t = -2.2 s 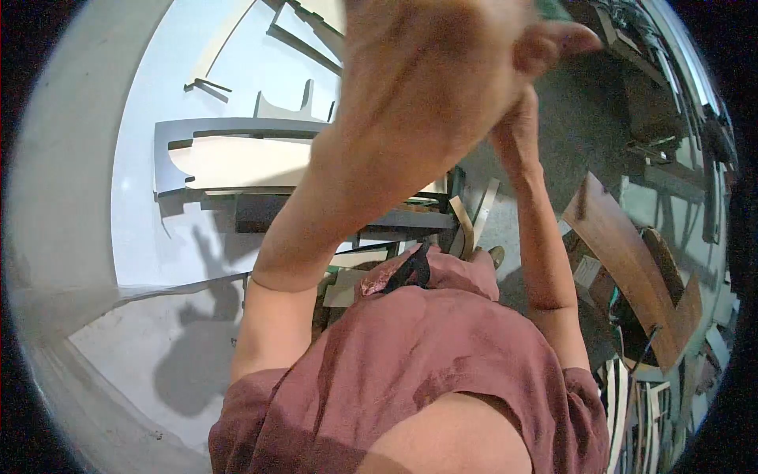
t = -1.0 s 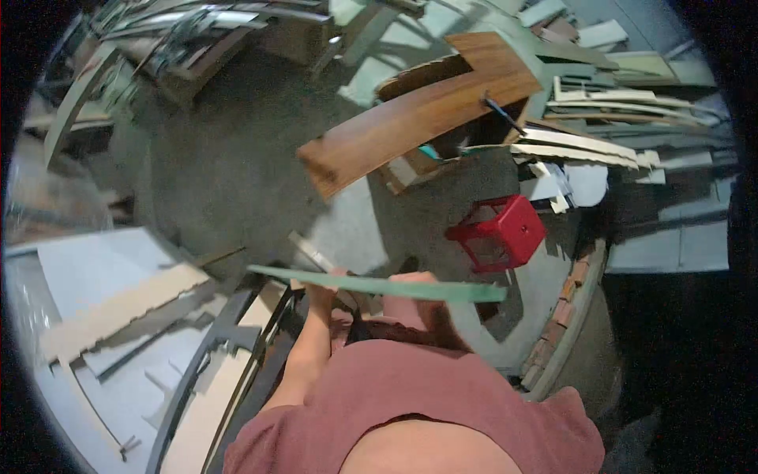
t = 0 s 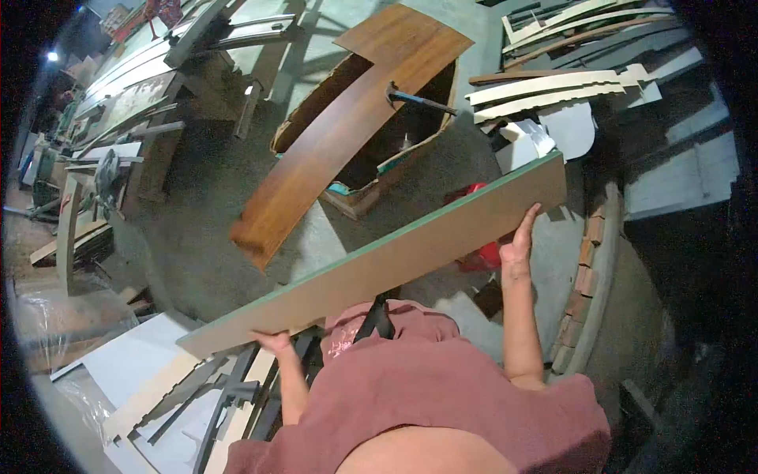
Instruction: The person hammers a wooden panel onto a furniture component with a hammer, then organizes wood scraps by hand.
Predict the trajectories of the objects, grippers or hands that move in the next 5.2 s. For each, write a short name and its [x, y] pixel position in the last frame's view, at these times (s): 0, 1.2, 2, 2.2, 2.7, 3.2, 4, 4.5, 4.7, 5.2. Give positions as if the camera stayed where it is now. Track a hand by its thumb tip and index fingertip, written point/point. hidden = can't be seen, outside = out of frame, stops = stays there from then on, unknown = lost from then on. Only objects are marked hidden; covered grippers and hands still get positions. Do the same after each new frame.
long cream wooden panel with green edge: [385, 263] [356, 185] [352, 165] [357, 162] [377, 158] [377, 159] [383, 132] [383, 114] [388, 108] [375, 127]
claw hammer with blue handle: [418, 101] [429, 101] [428, 117] [455, 122] [462, 115] [469, 123] [494, 168] [491, 182] [495, 170] [492, 111]
left hand: [258, 329]/[259, 316] [285, 195]/[292, 191] [320, 141]/[322, 144] [322, 144]/[325, 140] [319, 143]/[323, 135] [314, 140]/[326, 139] [402, 93]/[393, 70] [403, 86]/[393, 64] [406, 83]/[392, 61] [404, 82]/[384, 63]
right hand: [538, 206]/[522, 198] [430, 91]/[431, 95] [446, 110]/[440, 107] [469, 114]/[467, 112] [474, 111]/[472, 109] [483, 122]/[481, 118] [498, 175]/[503, 175] [489, 186]/[493, 189] [493, 172]/[496, 175] [498, 110]/[502, 114]

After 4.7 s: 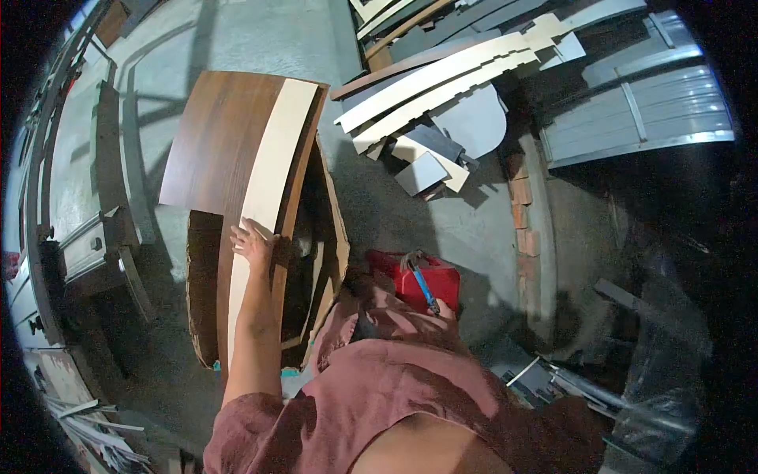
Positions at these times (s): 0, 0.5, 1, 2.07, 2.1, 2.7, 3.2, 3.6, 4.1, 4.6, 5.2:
long cream wooden panel with green edge: [261, 206] [260, 236] [262, 257] [269, 242] [270, 243] [272, 247] [250, 275] stops
claw hammer with blue handle: [423, 284] [398, 228] [322, 99] [303, 90] [302, 90] [299, 82] [285, 142] [306, 307] [305, 466] outside outside
left hand: [277, 237]/[242, 216] [272, 235]/[235, 224] [286, 221]/[255, 235] [292, 210]/[261, 224] [292, 210]/[261, 224] [290, 211]/[261, 226] [291, 223]/[263, 242] [355, 367]/[338, 378] [339, 462]/[335, 452] outside outside
right hand: [427, 310]/[430, 306] [414, 254]/[418, 248] [347, 120]/[350, 120] [321, 105]/[326, 105] [322, 105]/[327, 106] [316, 103]/[323, 105] [315, 152]/[318, 150] [339, 294]/[332, 287] [320, 450]/[315, 440] outside outside/[139, 467]

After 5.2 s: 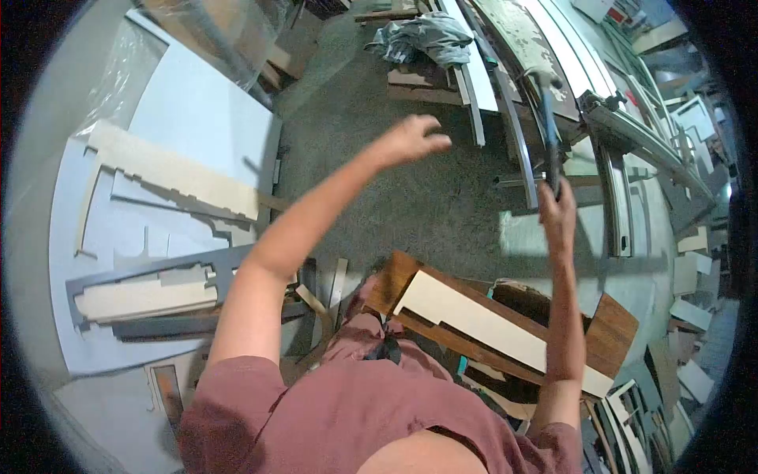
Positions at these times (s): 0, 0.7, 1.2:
claw hammer with blue handle: [550, 130] [529, 70] [520, 63]
left hand: [446, 142]/[434, 123] outside [385, 27]/[381, 25]
right hand: [541, 187]/[544, 182] [524, 83]/[535, 98] [433, 69]/[444, 54]

